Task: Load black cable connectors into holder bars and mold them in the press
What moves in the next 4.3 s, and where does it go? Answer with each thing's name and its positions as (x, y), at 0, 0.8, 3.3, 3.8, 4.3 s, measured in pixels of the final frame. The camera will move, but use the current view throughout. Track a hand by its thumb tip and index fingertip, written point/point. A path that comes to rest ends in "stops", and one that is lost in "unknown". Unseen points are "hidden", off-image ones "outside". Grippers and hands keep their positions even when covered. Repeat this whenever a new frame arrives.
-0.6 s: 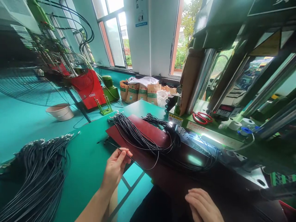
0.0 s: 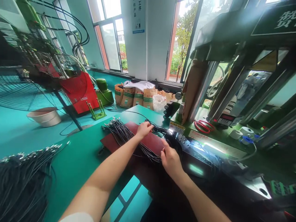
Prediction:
bunch of black cables with bare metal connectors: hidden hidden hidden (225, 207) outside
left hand: (152, 125)/(151, 129) (144, 140)/(142, 137) unknown
right hand: (163, 152)/(161, 140) (159, 169)/(153, 164) unknown

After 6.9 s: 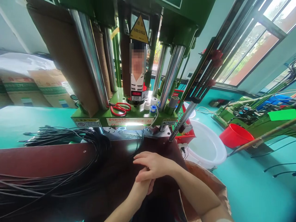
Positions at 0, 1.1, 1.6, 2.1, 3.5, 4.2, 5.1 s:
bunch of black cables with bare metal connectors: (144, 184) (153, 170) (156, 170) (155, 169) (151, 173) (152, 167) (146, 162)
left hand: (155, 166)/(153, 178) (165, 166)/(158, 169) (167, 168)/(160, 171) (162, 163)/(159, 166) (158, 171)/(156, 171) (160, 163)/(155, 167) (154, 158)/(152, 163)
right hand: (136, 182)/(132, 165) (167, 161)/(163, 165) (168, 161)/(161, 160) (168, 162)/(163, 155) (166, 166)/(161, 157) stops

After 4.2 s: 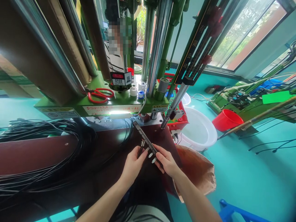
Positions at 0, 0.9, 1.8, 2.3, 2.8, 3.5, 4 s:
bunch of black cables with bare metal connectors: (140, 154) (134, 150) (133, 169) (130, 170) stops
dark metal holder bar: (148, 142) (149, 142) (146, 143) (140, 146) (143, 142) (139, 144) (143, 143)
left hand: (149, 150)/(144, 154) (143, 145)/(141, 151) (137, 141)/(135, 152) (140, 146)/(132, 155) (124, 139)/(128, 145) (133, 139)/(129, 150) (135, 146)/(133, 153)

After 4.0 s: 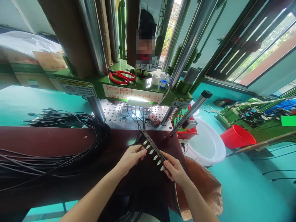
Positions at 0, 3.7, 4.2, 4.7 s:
bunch of black cables with bare metal connectors: (140, 173) (148, 162) stops
dark metal holder bar: (155, 148) (163, 152) stops
dark metal holder bar: (136, 108) hidden (136, 120) (146, 122)
bunch of black cables with molded plugs: (141, 125) (143, 130) (145, 138) (142, 149)
left hand: (147, 149)/(143, 156) (137, 116)/(148, 118) (148, 139)/(152, 136) (144, 148)/(148, 147)

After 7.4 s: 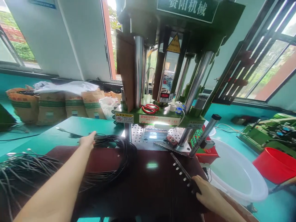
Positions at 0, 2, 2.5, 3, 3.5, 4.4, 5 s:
bunch of black cables with bare metal connectors: (171, 185) (158, 152) stops

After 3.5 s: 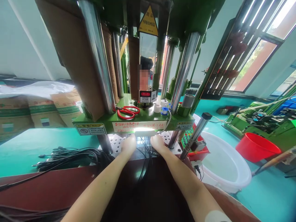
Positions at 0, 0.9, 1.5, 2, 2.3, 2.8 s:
left hand: (133, 140)/(134, 139) (137, 138)/(138, 138) (142, 138)/(143, 138) (146, 139)/(144, 137) (145, 140)/(143, 136) (140, 141)/(141, 134)
right hand: (152, 137)/(152, 139) (146, 138)/(148, 138) (145, 136)/(145, 137) (147, 138)/(147, 139) stops

